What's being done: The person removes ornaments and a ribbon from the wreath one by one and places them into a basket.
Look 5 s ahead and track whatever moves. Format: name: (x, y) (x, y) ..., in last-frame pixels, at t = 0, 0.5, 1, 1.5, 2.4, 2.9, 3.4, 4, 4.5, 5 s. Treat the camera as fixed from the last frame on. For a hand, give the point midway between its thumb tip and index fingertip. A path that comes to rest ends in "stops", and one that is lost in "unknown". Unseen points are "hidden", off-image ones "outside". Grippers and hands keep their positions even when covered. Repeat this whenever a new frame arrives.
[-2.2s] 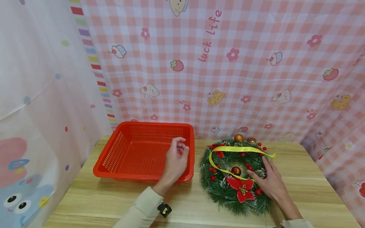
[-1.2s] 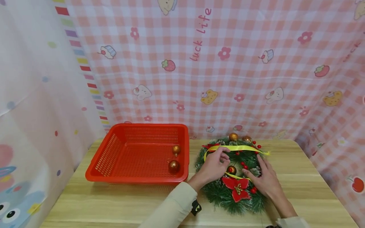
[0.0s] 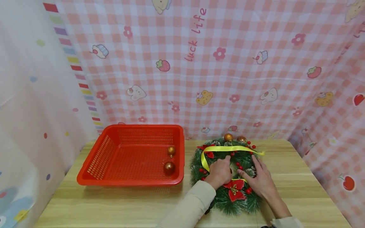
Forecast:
smooth gold ball ornament: (229, 170) (229, 168) (226, 160) (222, 159) (222, 156) (221, 156) (227, 158) (229, 158) (220, 154) (196, 151)
left hand: (228, 162) (228, 161) (227, 156) (223, 156) (223, 153) (222, 154) (228, 156) (229, 155) (221, 150) (198, 147)

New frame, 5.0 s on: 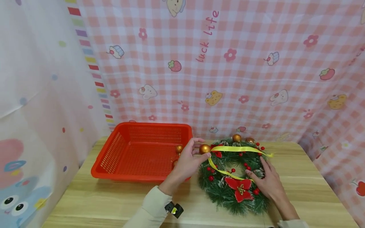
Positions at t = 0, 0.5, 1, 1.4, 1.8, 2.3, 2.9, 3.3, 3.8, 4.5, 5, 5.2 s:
smooth gold ball ornament: (205, 149) (167, 151) (156, 153) (155, 152) (159, 167) stops
glittery gold ball ornament: (237, 139) (237, 139) (237, 139) (237, 139) (237, 139) (237, 139) (232, 139) (231, 139) (231, 138) (224, 139) (220, 143) (220, 143)
left hand: (207, 146) (170, 148) (159, 149) (157, 149) (157, 147) (172, 148) (192, 156) stops

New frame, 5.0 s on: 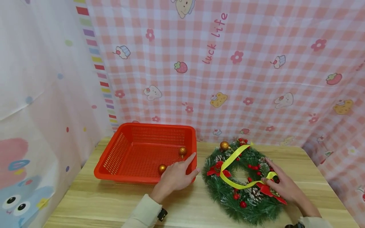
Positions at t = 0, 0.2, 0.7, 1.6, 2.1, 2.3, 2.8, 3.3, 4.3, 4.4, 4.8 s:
glittery gold ball ornament: (224, 146) (224, 146) (225, 146) (219, 154) (216, 158) (216, 158) (216, 158) (214, 159) (214, 164) stops
left hand: (196, 158) (196, 158) (196, 159) (196, 158) (196, 158) (196, 159) (196, 159) (196, 159) (219, 155) stops
right hand: (258, 164) (259, 163) (264, 172) (265, 170) (260, 163) (264, 161) (264, 174) (261, 167) (260, 161) (260, 161) unknown

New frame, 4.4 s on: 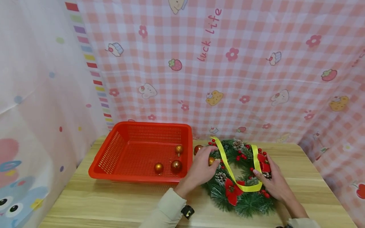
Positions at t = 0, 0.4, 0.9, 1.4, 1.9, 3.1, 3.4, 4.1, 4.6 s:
left hand: (217, 152) (216, 154) (218, 156) (221, 151) (223, 148) (223, 151) (222, 151) (223, 152) (220, 150)

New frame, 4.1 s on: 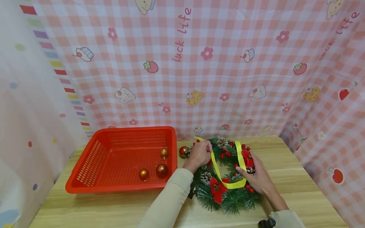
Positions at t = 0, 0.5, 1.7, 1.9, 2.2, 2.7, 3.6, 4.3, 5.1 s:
left hand: (208, 151) (205, 149) (202, 153) (203, 151) (208, 150) (207, 148) (198, 144) (176, 148) (147, 155)

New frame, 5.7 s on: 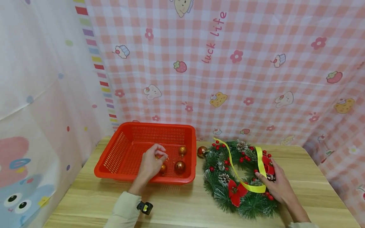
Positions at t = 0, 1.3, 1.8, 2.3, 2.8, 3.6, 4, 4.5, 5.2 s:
left hand: (167, 152) (189, 152) (196, 156) stops

